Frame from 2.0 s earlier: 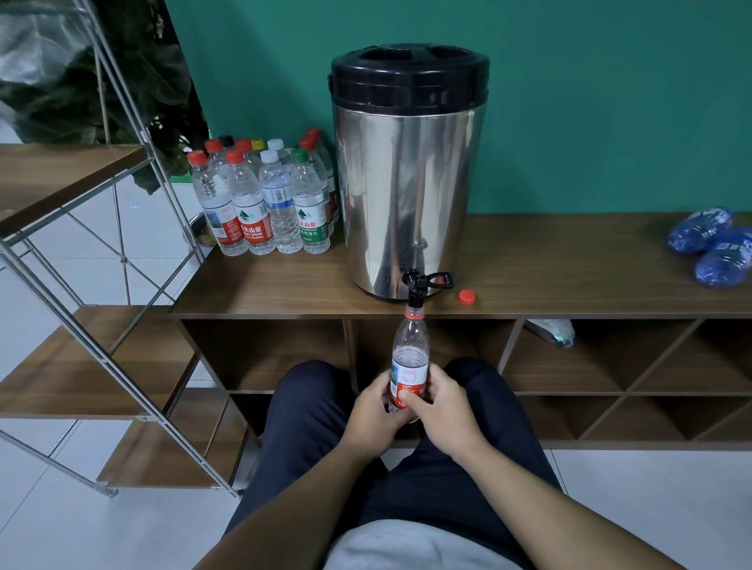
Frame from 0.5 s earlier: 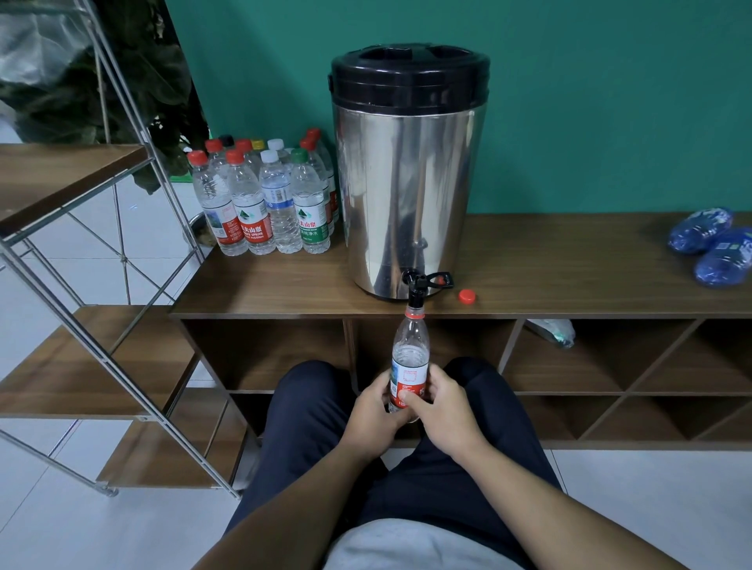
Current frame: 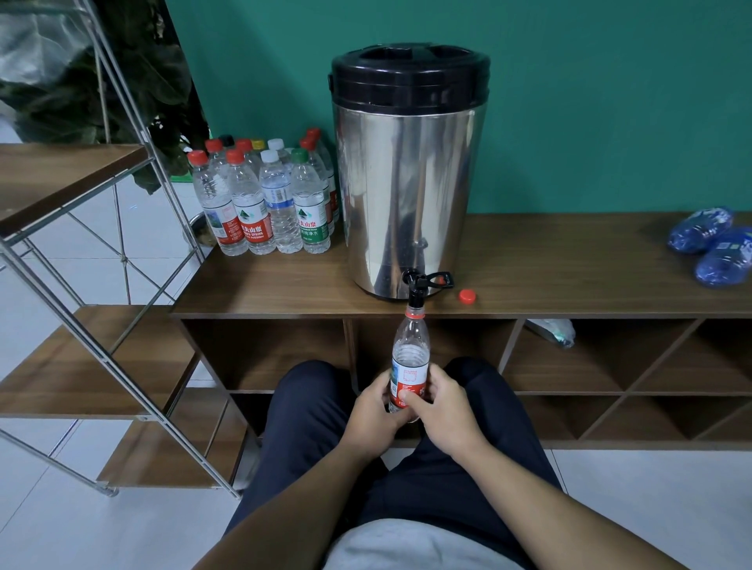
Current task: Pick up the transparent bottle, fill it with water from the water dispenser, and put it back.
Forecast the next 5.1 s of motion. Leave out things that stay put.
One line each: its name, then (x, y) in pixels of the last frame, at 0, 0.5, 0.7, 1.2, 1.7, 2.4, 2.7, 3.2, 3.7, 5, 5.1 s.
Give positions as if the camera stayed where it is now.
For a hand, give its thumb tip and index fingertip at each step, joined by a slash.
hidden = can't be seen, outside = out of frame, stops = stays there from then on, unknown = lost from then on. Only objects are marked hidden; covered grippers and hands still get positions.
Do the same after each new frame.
right hand: (400, 395)/(407, 367) (400, 394)/(407, 367) (400, 395)/(407, 367) (400, 395)/(407, 367) (400, 395)/(407, 368) (402, 395)/(407, 369) (401, 395)/(407, 368) (400, 394)/(407, 365) (400, 395)/(406, 367) (411, 373)/(414, 358) (426, 359)/(419, 355)

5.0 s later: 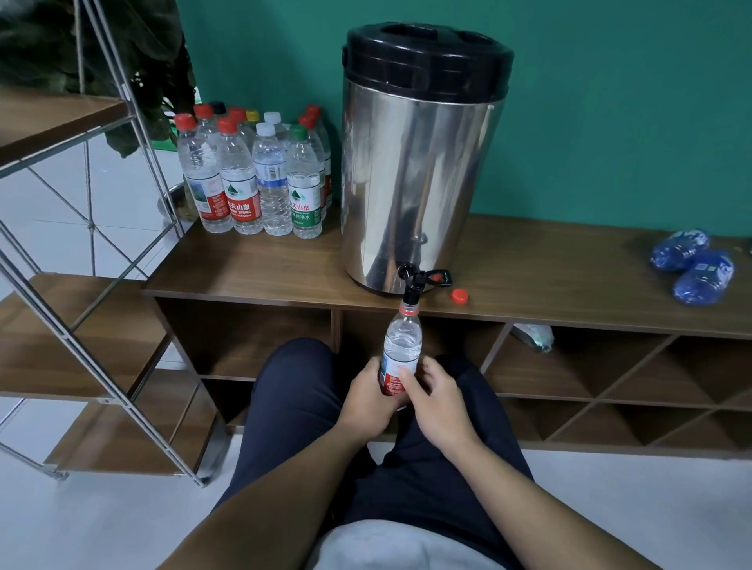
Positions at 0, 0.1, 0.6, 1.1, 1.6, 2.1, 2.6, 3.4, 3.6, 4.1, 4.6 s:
black dispenser tap lever: (437, 277) (437, 277) (432, 277) (427, 276) (427, 276) (425, 276) (425, 277) (431, 276) (436, 270) (419, 264) (419, 264)
right hand: (400, 370)/(404, 355) (417, 357)/(409, 352) (447, 263)/(433, 272) (429, 271)/(416, 276) (429, 271)/(417, 276) (430, 276)/(419, 276) (430, 277)/(418, 277) (432, 275)/(420, 278) (431, 263)/(420, 268) (446, 287)/(451, 283) (452, 302)/(460, 291)

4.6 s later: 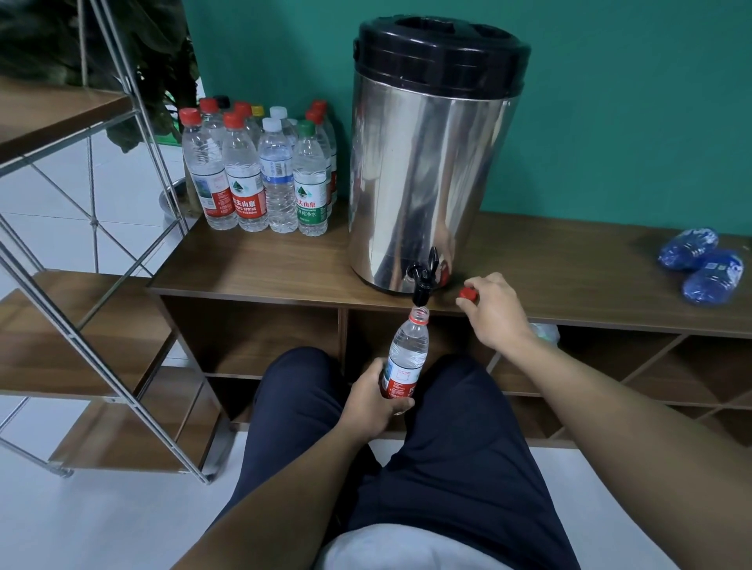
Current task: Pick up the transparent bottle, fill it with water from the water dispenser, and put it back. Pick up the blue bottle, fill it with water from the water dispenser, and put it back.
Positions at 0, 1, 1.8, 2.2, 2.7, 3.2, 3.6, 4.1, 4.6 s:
clear bottle with red and white label: (405, 356) (412, 353) (337, 309) (299, 252) (265, 211) (257, 212) (258, 218) stops
red bottle cap: (468, 294) (436, 308) (332, 242) (292, 177) (257, 145) (244, 152) stops
blue bottle: (713, 277) (713, 277) (713, 277) (713, 277) (713, 277) (713, 277) (713, 277) (713, 277) (727, 270)
left hand: (414, 405)/(401, 369) (415, 404)/(408, 358) (345, 364)/(336, 320) (318, 304)/(305, 263) (289, 254)/(260, 228) (282, 252)/(240, 217) (287, 240)/(282, 234) (596, 240)/(610, 239) (682, 265)/(681, 258)
right hand: (459, 301)/(468, 290) (439, 314)/(426, 303) (323, 259)/(308, 227) (269, 179)/(304, 188) (235, 146)/(273, 165) (228, 156)/(242, 157) (339, 200)/(335, 212) (629, 247)/(624, 235) (731, 262)/outside

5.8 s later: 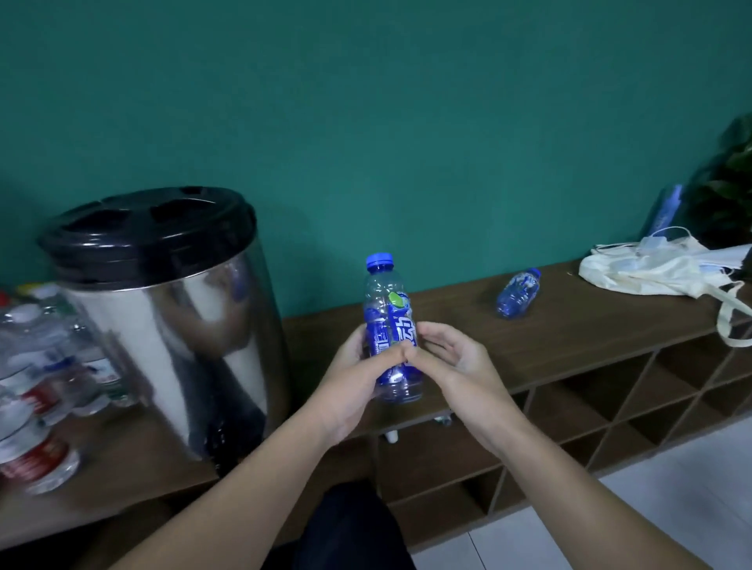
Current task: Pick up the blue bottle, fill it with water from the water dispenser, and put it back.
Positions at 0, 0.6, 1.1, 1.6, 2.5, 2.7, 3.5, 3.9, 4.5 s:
black dispenser tap lever: (219, 444) (219, 444) (219, 444) (219, 444) (219, 444) (219, 444) (245, 437) (253, 436) (253, 436)
blue bottle: (391, 333) (279, 446) (261, 502) (249, 516) (254, 530) (242, 547) (216, 546) (212, 547) (203, 557)
blue bottle cap: (378, 261) (293, 358) (251, 402) (253, 411) (313, 418) (312, 419) (307, 425) stops
left hand: (412, 348)/(400, 324) (335, 479)/(305, 420) (311, 515)/(301, 447) (297, 528)/(284, 458) (288, 568)/(273, 518) outside/(262, 537) outside/(243, 520) outside/(237, 528) outside/(235, 530)
right hand: (408, 353)/(410, 326) (266, 333)/(354, 362) (266, 386)/(292, 393) (283, 401)/(262, 399) (314, 417)/(327, 396) (273, 414)/(275, 426) (254, 438)/(225, 445) (272, 454)/(252, 472) outside/(234, 540)

